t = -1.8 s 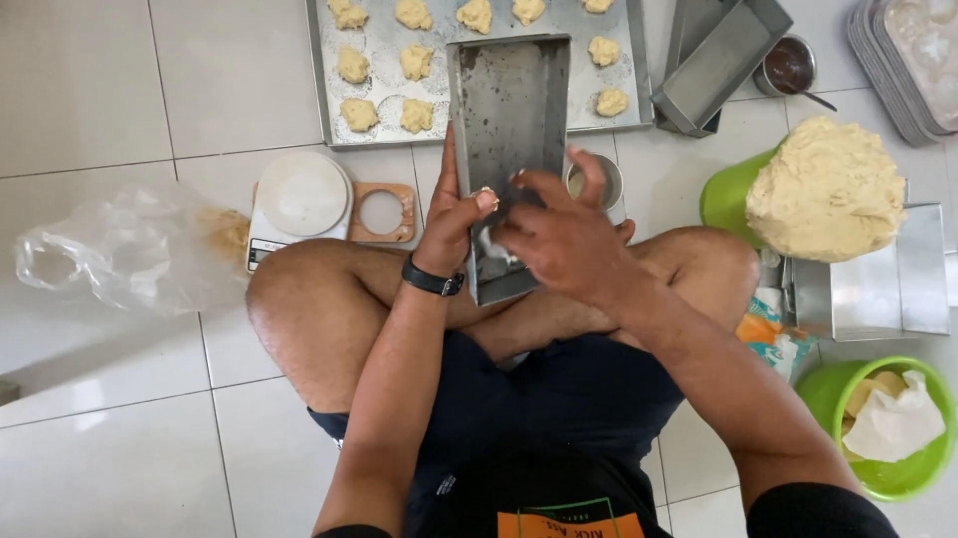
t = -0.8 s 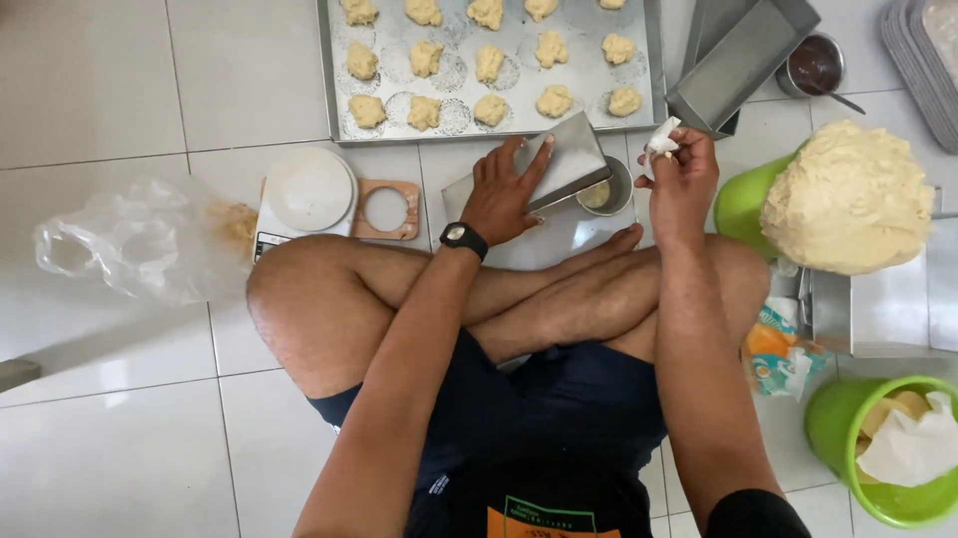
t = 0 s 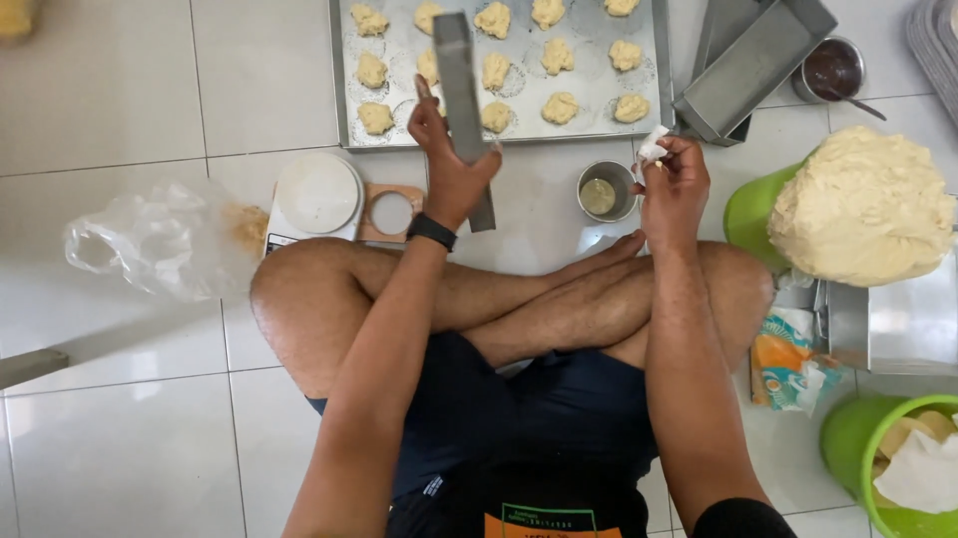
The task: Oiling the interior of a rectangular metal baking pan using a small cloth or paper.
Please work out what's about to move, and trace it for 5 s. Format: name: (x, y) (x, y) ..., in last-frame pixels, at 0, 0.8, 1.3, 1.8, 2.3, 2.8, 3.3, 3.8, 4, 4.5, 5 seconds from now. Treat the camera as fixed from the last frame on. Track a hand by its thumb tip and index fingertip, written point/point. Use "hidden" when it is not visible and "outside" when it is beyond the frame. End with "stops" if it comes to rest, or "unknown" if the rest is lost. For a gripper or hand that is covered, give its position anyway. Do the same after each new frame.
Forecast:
rectangular metal loaf pan: (463, 112) (478, 131) (477, 128) (482, 129) (481, 138) (538, 159) (521, 154) (466, 147) (484, 148) (501, 156) (465, 151)
small crumpled white tissue: (653, 145) (496, 240) (509, 220) (473, 264) (508, 248) (515, 244) (522, 240) (530, 235) (506, 240) (490, 257) (503, 259)
left hand: (495, 148)/(428, 82) (486, 208)/(435, 112) (479, 208)/(453, 124) (477, 209)/(417, 109) (491, 205)/(454, 127) (543, 219)/(506, 119) (519, 219)/(485, 127) (477, 222)/(451, 156) (490, 229)/(470, 161) (489, 230)/(480, 159) (464, 217)/(448, 153)
right hand: (651, 165)/(656, 143) (499, 254)/(501, 227) (513, 242)/(497, 212) (478, 266)/(491, 268) (494, 259)/(503, 243) (521, 271)/(519, 276) (508, 247)/(515, 254) (541, 241)/(527, 227) (511, 252)/(511, 227) (502, 265)/(492, 259) (518, 275)/(491, 249)

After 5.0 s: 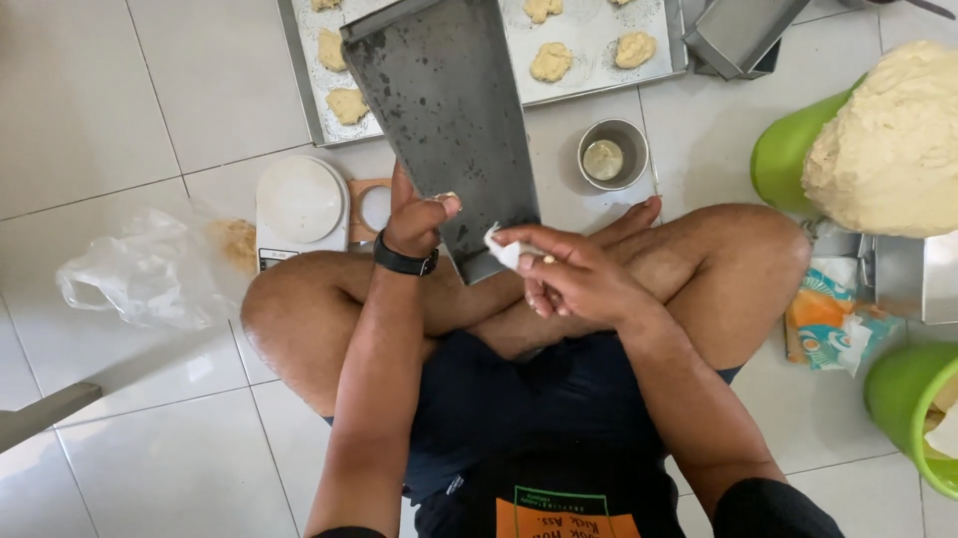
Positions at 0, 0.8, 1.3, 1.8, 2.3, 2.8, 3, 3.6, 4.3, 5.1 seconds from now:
rectangular metal loaf pan: (452, 131) (494, 143) (482, 134) (510, 122) (537, 150) (529, 134) (510, 128) (484, 120) (487, 117) (515, 159)
small crumpled white tissue: (506, 250) (525, 261) (571, 241) (560, 242) hidden hidden hidden (533, 228) (511, 214) (477, 121)
left hand: (462, 204)/(433, 137) (496, 215)/(474, 136) (493, 206)/(466, 129) (506, 217)/(460, 104) (520, 224)/(502, 95) (516, 225)/(497, 96) (504, 211)/(479, 96) (494, 192)/(440, 97) (502, 197)/(437, 97) (477, 184)/(479, 114)
right hand: (523, 266)/(493, 239) (541, 277)/(533, 257) (582, 249)/(583, 265) (564, 252)/(560, 231) (513, 244)/(530, 236) (507, 244)/(516, 241) (503, 264)/(503, 265) (554, 235)/(536, 220) (515, 225)/(515, 212) (513, 142)/(484, 112)

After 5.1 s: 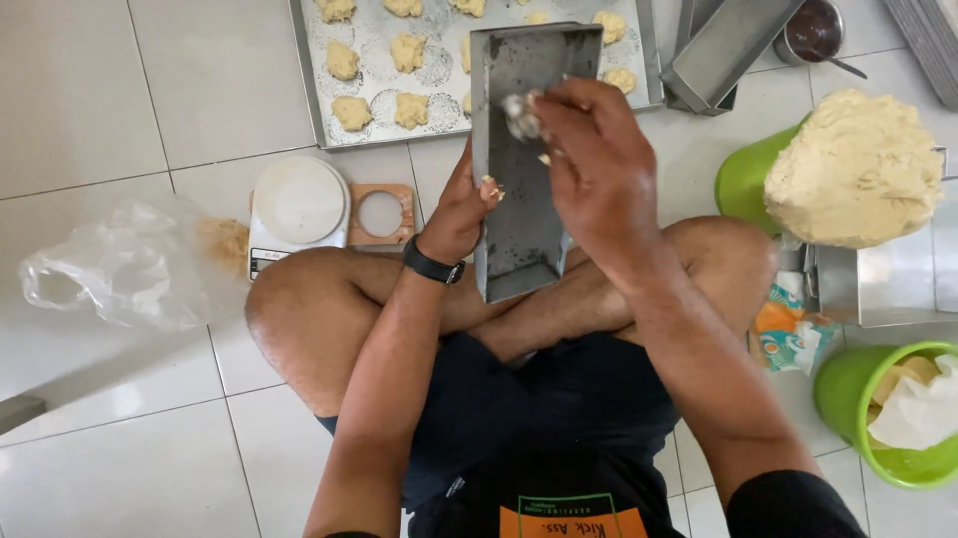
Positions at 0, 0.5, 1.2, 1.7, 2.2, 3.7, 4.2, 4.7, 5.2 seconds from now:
rectangular metal loaf pan: (527, 164) (471, 126) (498, 145) (499, 126) (532, 171) (472, 122) (441, 103) (447, 113) (459, 113)
small crumpled white tissue: (521, 115) (471, 267) (510, 164) (503, 210) hidden (506, 239) (538, 246) stops
left hand: (494, 185)/(493, 124) (434, 148)/(445, 106) (490, 166)/(475, 106) (497, 167)/(481, 105) (528, 197)/(515, 123) (455, 140)/(437, 93) (445, 152)/(418, 93) (452, 151)/(431, 92) (462, 151)/(442, 92)
right hand: (549, 135)/(530, 106) (459, 248)/(465, 249) (510, 170)/(510, 162) (515, 200)/(509, 185) (558, 108)/(548, 89) (517, 234)/(516, 241) (568, 228)/(554, 202) (563, 230)/(557, 223) (629, 157)/(615, 148)

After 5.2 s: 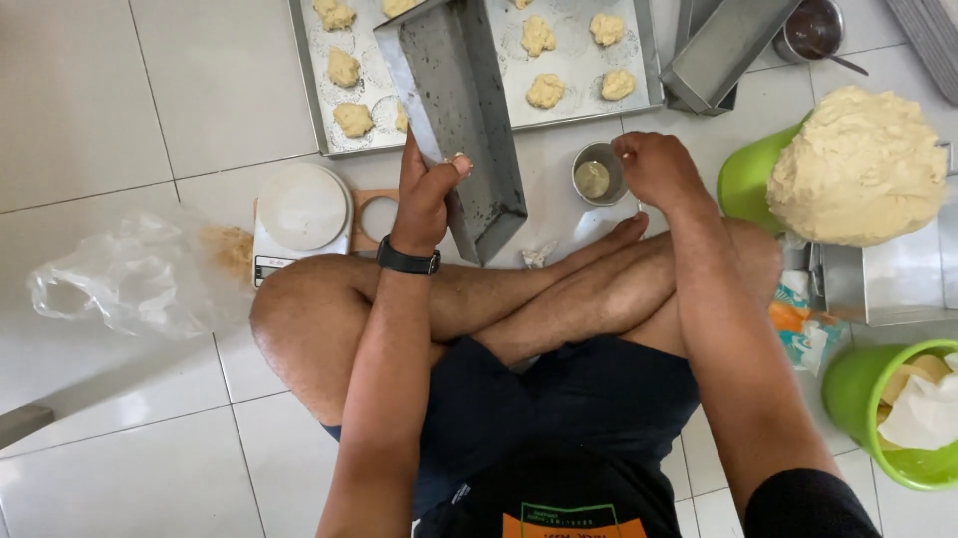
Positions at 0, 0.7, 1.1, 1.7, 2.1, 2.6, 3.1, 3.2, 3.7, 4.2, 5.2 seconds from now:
rectangular metal loaf pan: (457, 123) (459, 132) (516, 167) (520, 180) (532, 183) (514, 170) (500, 165) (507, 171) (504, 172) (465, 147) (468, 139)
left hand: (460, 160)/(439, 102) (451, 161)/(439, 107) (491, 192)/(497, 133) (498, 206)/(501, 147) (505, 211)/(509, 153) (489, 204)/(496, 143) (475, 187)/(476, 139) (482, 188)/(482, 135) (477, 186)/(481, 152) (445, 168)/(437, 118) (442, 166)/(442, 124)
right hand: (626, 164)/(611, 155) (605, 183)/(599, 165) (557, 151)/(528, 116) (484, 180)/(491, 96) (510, 154)/(492, 107) (507, 175)/(500, 122) (509, 192)/(486, 158) (514, 180)/(490, 146) (512, 210)/(491, 181) (609, 170)/(595, 157) (486, 307)/(485, 239)

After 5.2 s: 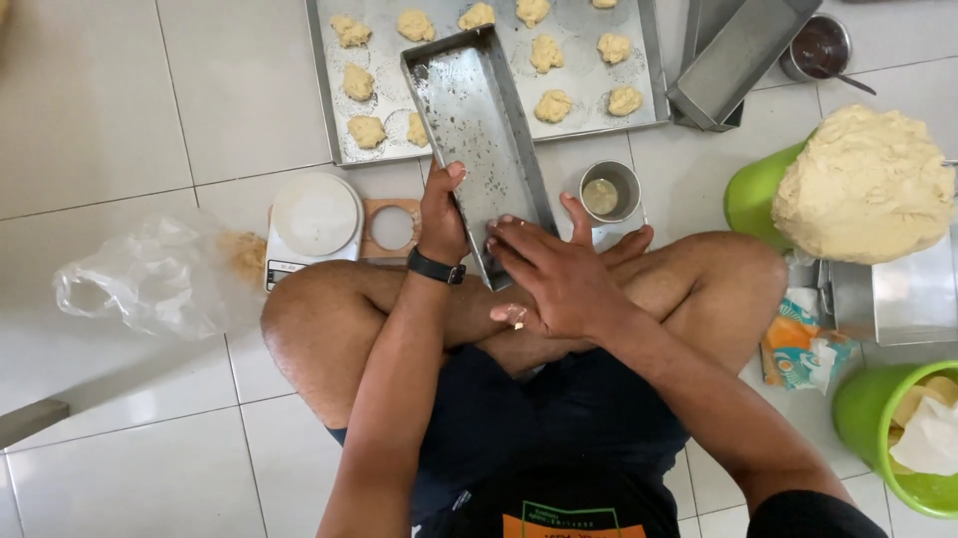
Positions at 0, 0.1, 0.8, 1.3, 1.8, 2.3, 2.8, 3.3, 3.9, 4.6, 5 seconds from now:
rectangular metal loaf pan: (479, 149) (486, 156) (482, 156) (473, 154) (478, 148) (470, 148) (480, 155) (459, 141) (457, 149) (416, 149) (476, 96)
left hand: (453, 174)/(454, 135) (463, 177)/(463, 137) (453, 180)/(455, 144) (447, 176)/(453, 142) (458, 175)/(460, 133) (445, 173)/(455, 137) (446, 175)/(462, 157) (437, 167)/(436, 129) (442, 176)/(433, 133) (415, 162)/(363, 139) (228, 290)/(195, 187)
right hand: (491, 309)/(492, 244) (478, 306)/(487, 222) (483, 311)/(486, 253) (469, 311)/(479, 231) (468, 311)/(499, 228) (466, 330)/(484, 234) (468, 322)/(471, 235) (498, 310)/(501, 258) (547, 201)/(539, 202) (520, 194)/(507, 195) (564, 157)/(548, 147)

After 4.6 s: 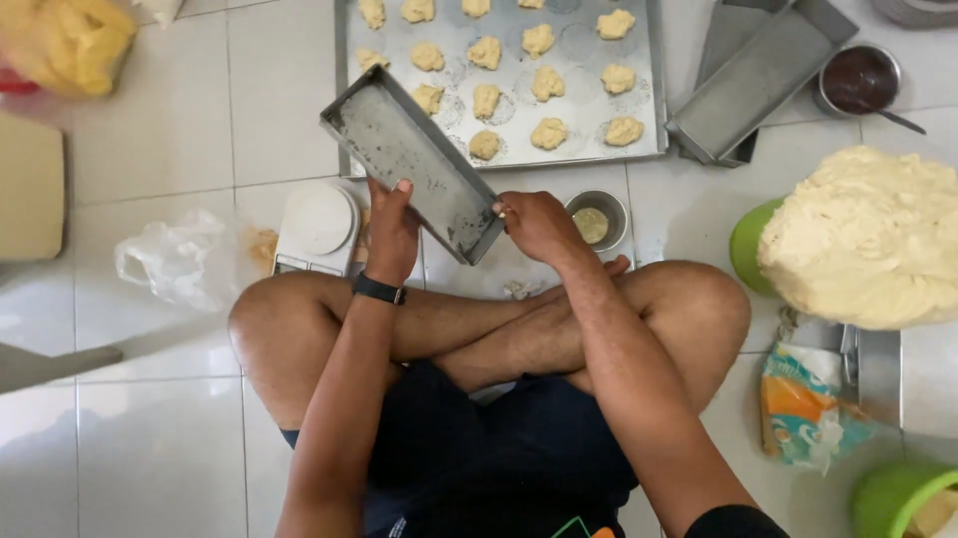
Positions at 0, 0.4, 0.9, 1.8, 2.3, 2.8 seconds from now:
rectangular metal loaf pan: (415, 164) (478, 121) (517, 155) (539, 232) (528, 214) (546, 161)
left hand: (406, 175)/(373, 153) (164, 245)/(175, 174) (196, 234)/(211, 193) (439, 222)/(418, 194) (441, 224)/(423, 193) (409, 142)/(400, 126)
right hand: (511, 213)/(503, 214) (558, 183)/(547, 172) (606, 202)/(595, 193) (614, 225)/(612, 228) (599, 213)/(597, 212) (630, 200)/(619, 184)

